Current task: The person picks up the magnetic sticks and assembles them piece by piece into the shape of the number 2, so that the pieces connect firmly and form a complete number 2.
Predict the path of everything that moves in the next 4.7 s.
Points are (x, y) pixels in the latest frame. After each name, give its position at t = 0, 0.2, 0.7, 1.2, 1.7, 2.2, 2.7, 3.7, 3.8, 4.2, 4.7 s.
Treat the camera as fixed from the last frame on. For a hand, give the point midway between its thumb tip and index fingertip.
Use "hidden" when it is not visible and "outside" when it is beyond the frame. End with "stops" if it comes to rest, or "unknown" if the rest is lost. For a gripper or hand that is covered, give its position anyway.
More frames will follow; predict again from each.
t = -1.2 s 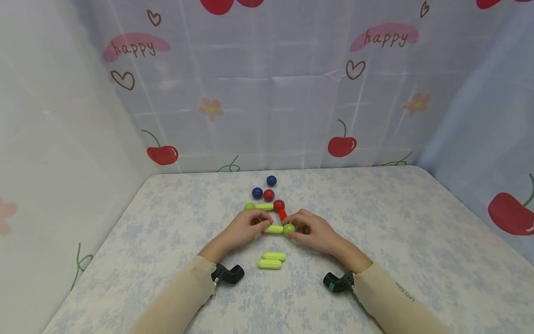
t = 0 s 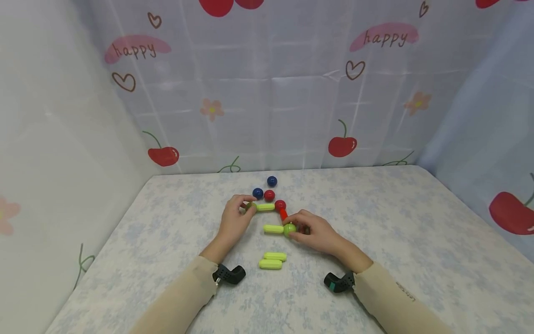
dark blue magnetic ball: (258, 193) (258, 193) (258, 193) (262, 197) (265, 197) (255, 190) (255, 224) (256, 228) (257, 227) (257, 229) (262, 225)
red magnetic ball: (270, 196) (270, 196) (270, 196) (275, 195) (287, 197) (298, 200) stops
left hand: (258, 203) (256, 202) (256, 197) (262, 194) (271, 194) (262, 188) (261, 219) (263, 225) (263, 225) (263, 227) (262, 222)

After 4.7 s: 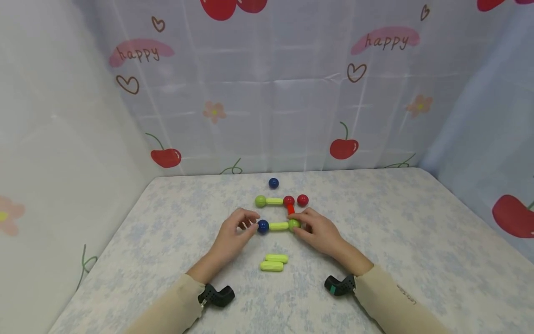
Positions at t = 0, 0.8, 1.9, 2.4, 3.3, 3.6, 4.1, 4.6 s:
lime green magnetic stick: (277, 258) (275, 254) (256, 230) (260, 231) (265, 234) (266, 235) (267, 238) (268, 239)
left hand: (263, 224) (277, 254) (259, 232) (265, 233) (270, 237) stops

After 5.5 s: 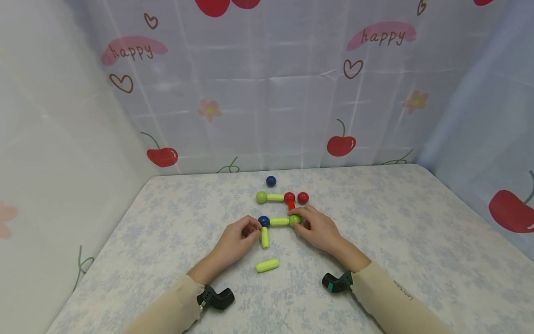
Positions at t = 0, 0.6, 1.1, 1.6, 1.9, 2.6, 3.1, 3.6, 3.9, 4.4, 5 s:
dark blue magnetic ball: (271, 181) (271, 181) (271, 181) (266, 186) (260, 184) (256, 217) (255, 242) (256, 243) (255, 245) (255, 248) (263, 252)
left hand: (263, 230) (263, 189) (276, 179) (273, 186) (267, 183) (262, 213) (261, 241) (262, 243) (262, 244) (261, 248) (268, 253)
right hand: (293, 221) (293, 221) (293, 221) (292, 221) (292, 222) (292, 221) (292, 221) (288, 212) (265, 221) stops

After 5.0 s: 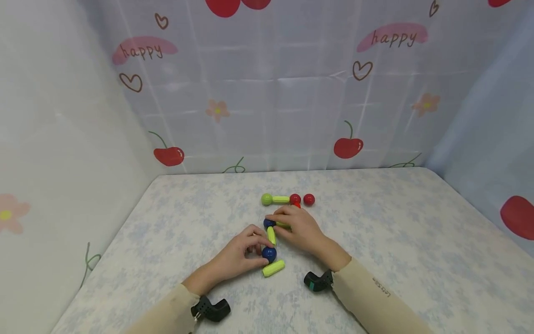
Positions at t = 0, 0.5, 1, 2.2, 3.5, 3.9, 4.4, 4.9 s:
lime green magnetic stick: (274, 268) (274, 268) (274, 268) (274, 269) (289, 250) stops
right hand: (272, 223) (271, 223) (273, 223) (282, 265) (298, 249) (297, 252) (296, 249) (304, 227)

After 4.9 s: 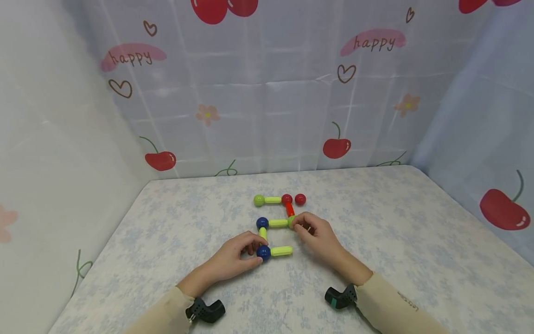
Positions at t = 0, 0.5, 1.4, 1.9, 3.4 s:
red magnetic ball: (300, 199) (300, 199) (301, 204) (302, 207) (299, 246)
right hand: (296, 225) (305, 205) (300, 203) (301, 206) (296, 246)

